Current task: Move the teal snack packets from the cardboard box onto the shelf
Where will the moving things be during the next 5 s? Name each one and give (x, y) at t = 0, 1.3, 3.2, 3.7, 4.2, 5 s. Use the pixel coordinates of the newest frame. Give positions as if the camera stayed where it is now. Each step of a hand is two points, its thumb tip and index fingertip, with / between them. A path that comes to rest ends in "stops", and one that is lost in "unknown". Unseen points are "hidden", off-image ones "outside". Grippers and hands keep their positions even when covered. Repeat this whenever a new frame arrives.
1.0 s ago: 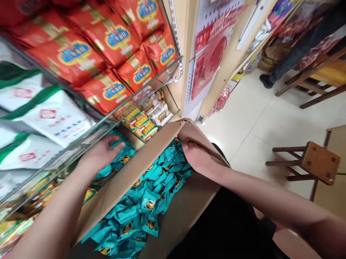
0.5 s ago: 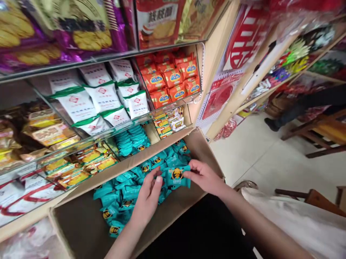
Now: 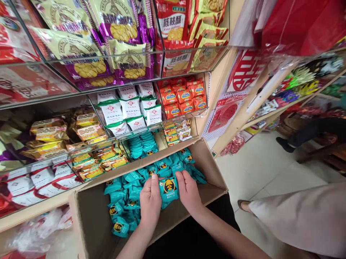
teal snack packet: (169, 188) (170, 195) hidden hidden hidden hidden
left hand: (157, 176)/(163, 178) (170, 191)/(166, 176) (158, 132)/(153, 131) unknown
right hand: (178, 173)/(180, 183) (173, 185)/(172, 185) (200, 184)/(199, 187) (200, 184)/(199, 187) (198, 180)/(197, 178) (180, 182)/(185, 190)

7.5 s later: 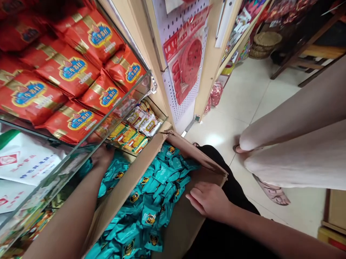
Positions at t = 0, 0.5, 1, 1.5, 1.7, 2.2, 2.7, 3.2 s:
right hand: (189, 196)/(196, 200) (189, 196)/(196, 200) (188, 193)/(190, 189) unknown

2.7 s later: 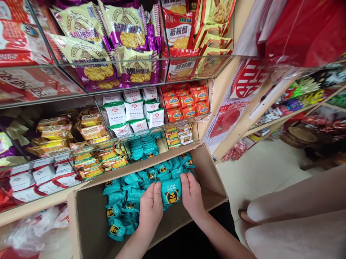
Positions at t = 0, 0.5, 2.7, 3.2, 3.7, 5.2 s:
left hand: (159, 185)/(160, 197) (160, 185)/(162, 189) (166, 138)/(160, 133) unknown
right hand: (183, 176)/(183, 185) (182, 176)/(183, 186) (190, 187)/(193, 195) (190, 187)/(193, 195) (190, 188)/(190, 188) (174, 183)/(177, 193)

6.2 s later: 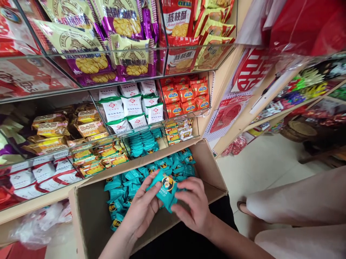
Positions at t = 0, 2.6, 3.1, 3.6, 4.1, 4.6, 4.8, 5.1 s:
teal snack packet: hidden hidden hidden (174, 173) (163, 189) (161, 186) (162, 186) (162, 190)
right hand: (173, 210)/(174, 198) (186, 190)/(188, 194) (184, 174)/(182, 164) (176, 173)/(178, 173) (169, 176)/(171, 183) (170, 172)/(173, 183) stops

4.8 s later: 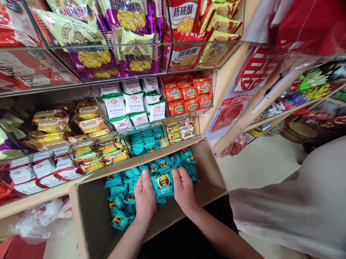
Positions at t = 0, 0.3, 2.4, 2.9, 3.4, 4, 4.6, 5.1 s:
teal snack packet: (163, 184) (163, 188) (158, 132) hidden hidden hidden hidden hidden
teal snack packet: hidden hidden hidden hidden hidden hidden (183, 173) (170, 191)
left hand: (147, 171)/(153, 176) (147, 174)/(154, 178) (158, 134)/(157, 130) (162, 137)/(160, 134) (164, 145)/(162, 145) (164, 140)/(166, 142) (146, 187)/(151, 179) (162, 178)/(167, 176)
right hand: (175, 171)/(176, 182) (173, 172)/(176, 182) (194, 188)/(194, 192) (193, 187)/(193, 191) (193, 188)/(192, 192) (193, 188)/(192, 192) (189, 174)/(186, 172) (175, 182)/(172, 178)

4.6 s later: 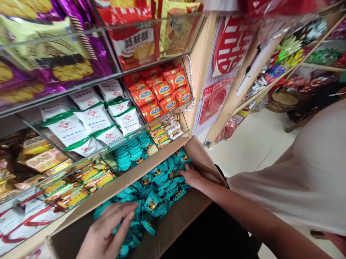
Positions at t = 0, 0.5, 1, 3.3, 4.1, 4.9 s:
teal snack packet: (180, 178) (164, 212) (164, 220) (144, 139) hidden hidden
left hand: (132, 222)/(138, 209) (152, 201)/(160, 192) (147, 209)/(156, 202) (146, 143)/(144, 139) (151, 146)/(145, 136) (139, 222)/(142, 208)
right hand: (185, 177)/(182, 176) (167, 202)/(164, 196) (168, 194)/(170, 204) (187, 188)/(191, 197) (185, 190)/(190, 197) (186, 180)/(186, 179)

